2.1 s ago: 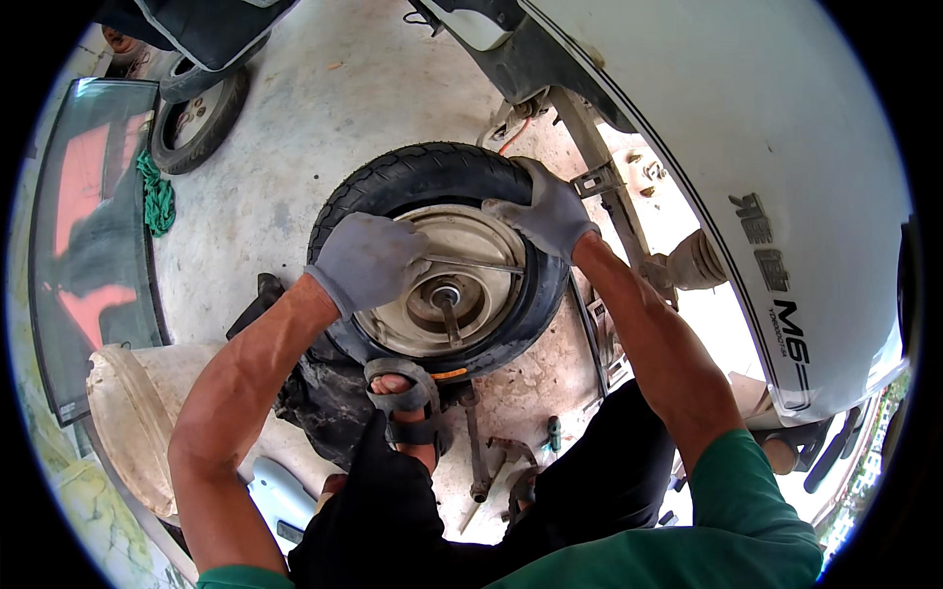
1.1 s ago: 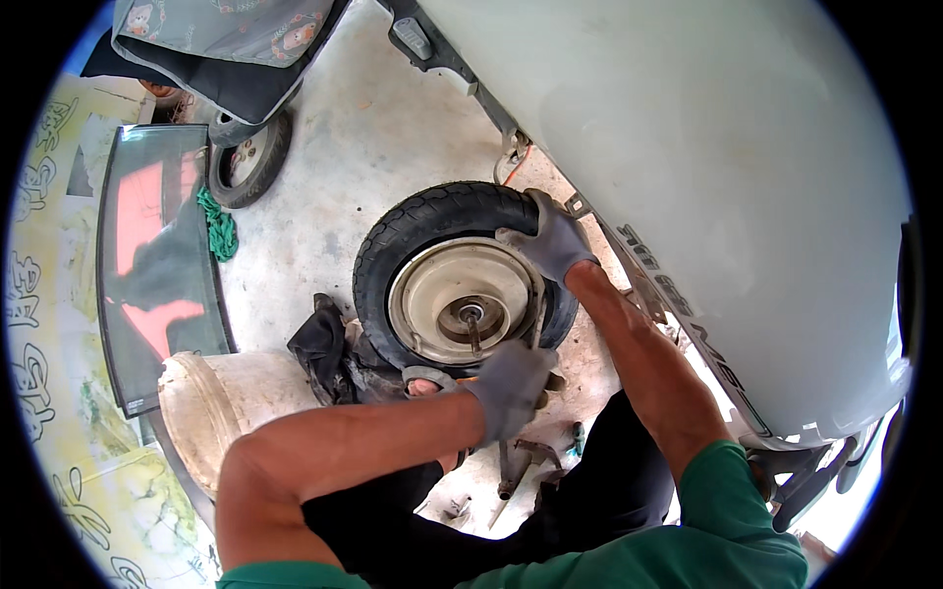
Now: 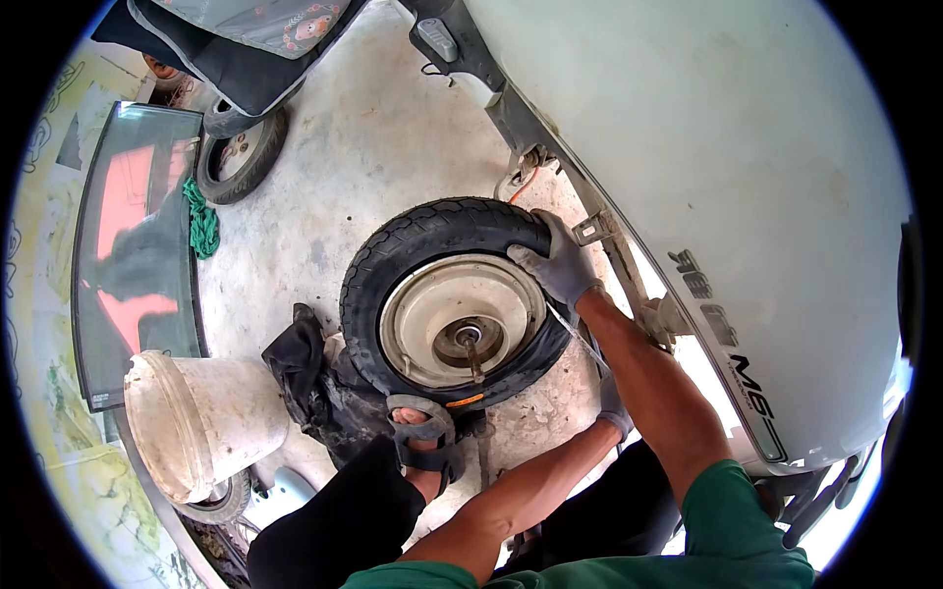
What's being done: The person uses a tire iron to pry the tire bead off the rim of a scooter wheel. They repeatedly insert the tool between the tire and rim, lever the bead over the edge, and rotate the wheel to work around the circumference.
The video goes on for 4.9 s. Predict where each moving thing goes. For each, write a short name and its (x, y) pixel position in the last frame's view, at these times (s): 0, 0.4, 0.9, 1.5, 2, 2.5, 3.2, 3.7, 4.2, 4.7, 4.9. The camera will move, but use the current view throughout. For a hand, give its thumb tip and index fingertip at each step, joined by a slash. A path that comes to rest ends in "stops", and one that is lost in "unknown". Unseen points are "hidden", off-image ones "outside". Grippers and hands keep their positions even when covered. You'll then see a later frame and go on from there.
scooter wheel with black tire: (458, 305) (465, 304) (463, 306) (465, 303) (469, 306) (477, 304) (465, 307) stops
left hand: (642, 373)/(647, 371) (647, 385)/(649, 376) (628, 386)/(633, 376) (561, 411)/(532, 395) (481, 249)/(460, 192) (491, 238)/(464, 200) (401, 273)/(374, 239) (403, 270)/(372, 241) (385, 307)/(362, 279) (392, 303)/(366, 277) (382, 305)/(359, 279)
right hand: (507, 253)/(537, 211) (516, 249)/(545, 224) (527, 266)/(565, 234) (530, 268)/(560, 243) (533, 258)/(552, 242) (547, 247)/(557, 238) (542, 271)/(571, 262) (544, 265)/(572, 256) (545, 273)/(577, 261) (550, 284)/(590, 257) (540, 318)/(592, 269)

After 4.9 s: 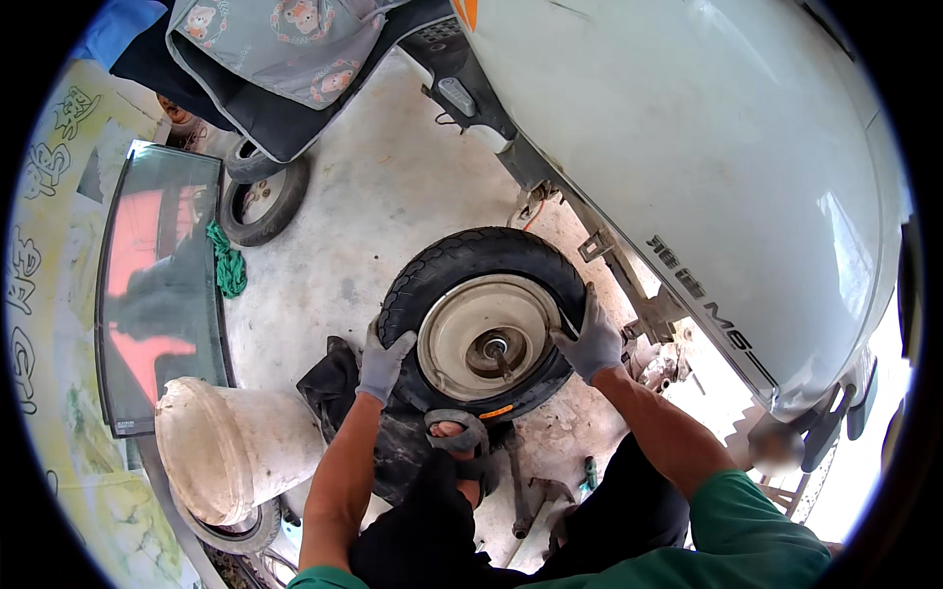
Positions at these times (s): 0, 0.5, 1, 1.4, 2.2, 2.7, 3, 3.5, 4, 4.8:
left hand: (411, 332)/(387, 312) (415, 332)/(391, 312) (413, 330)/(388, 309) (413, 329)/(388, 310) (407, 332)/(383, 311) (334, 233)/(303, 167) (555, 413)/(557, 378) (609, 408)/(600, 413) (621, 394)/(615, 406) (566, 413)/(554, 423)
right hand: (554, 333)/(596, 284) (560, 331)/(597, 289) (561, 325)/(594, 286) (560, 324)/(593, 288) (558, 325)/(591, 290) (564, 325)/(593, 294) (558, 326)/(590, 290) (562, 317)/(589, 292) (562, 318)/(587, 291) (559, 302)/(570, 290)

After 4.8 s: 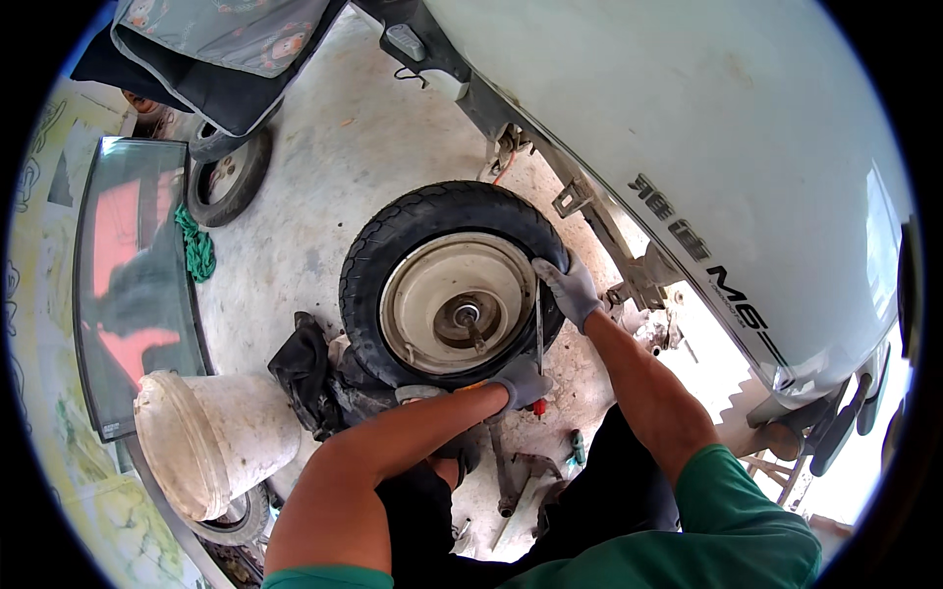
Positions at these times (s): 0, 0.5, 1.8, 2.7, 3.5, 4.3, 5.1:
metal tire iron: (539, 339) (492, 371) (488, 283) (527, 330) (509, 366) (492, 373) (501, 333)
left hand: (548, 383)/(536, 393) (484, 414)/(487, 416) (467, 267)/(451, 255) (531, 341)/(524, 365) (514, 388)/(514, 397) (482, 394)/(501, 401) (519, 367)/(520, 373)
right hand: (534, 262)/(548, 250) (528, 262)/(542, 251) (534, 263)/(548, 251) (530, 273)/(540, 255) (525, 266)/(540, 252) (509, 267)/(535, 241) (524, 261)/(538, 240)

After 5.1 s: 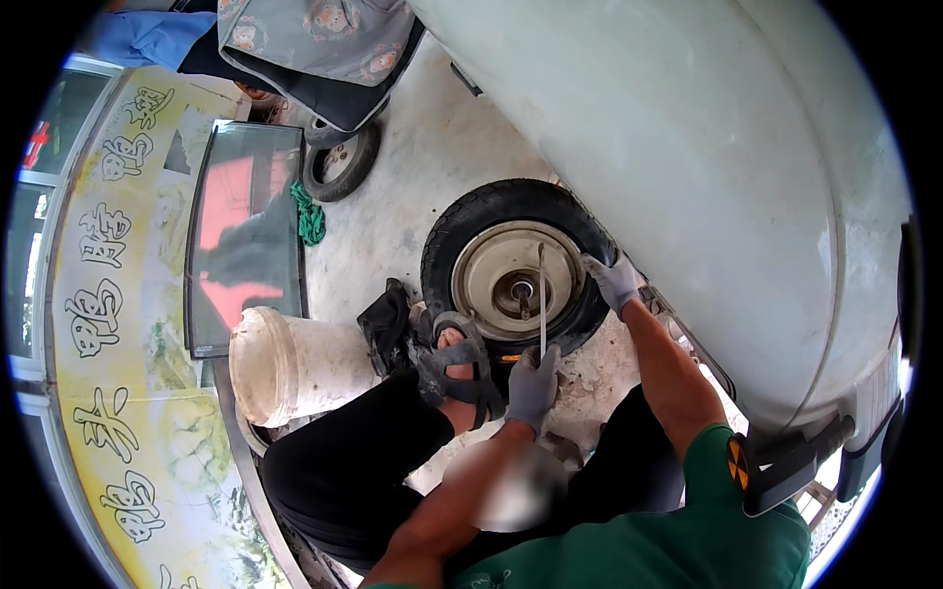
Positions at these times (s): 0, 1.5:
metal tire iron: (544, 317) (509, 286)
left hand: (554, 348)/(556, 355) (492, 290)/(481, 282)

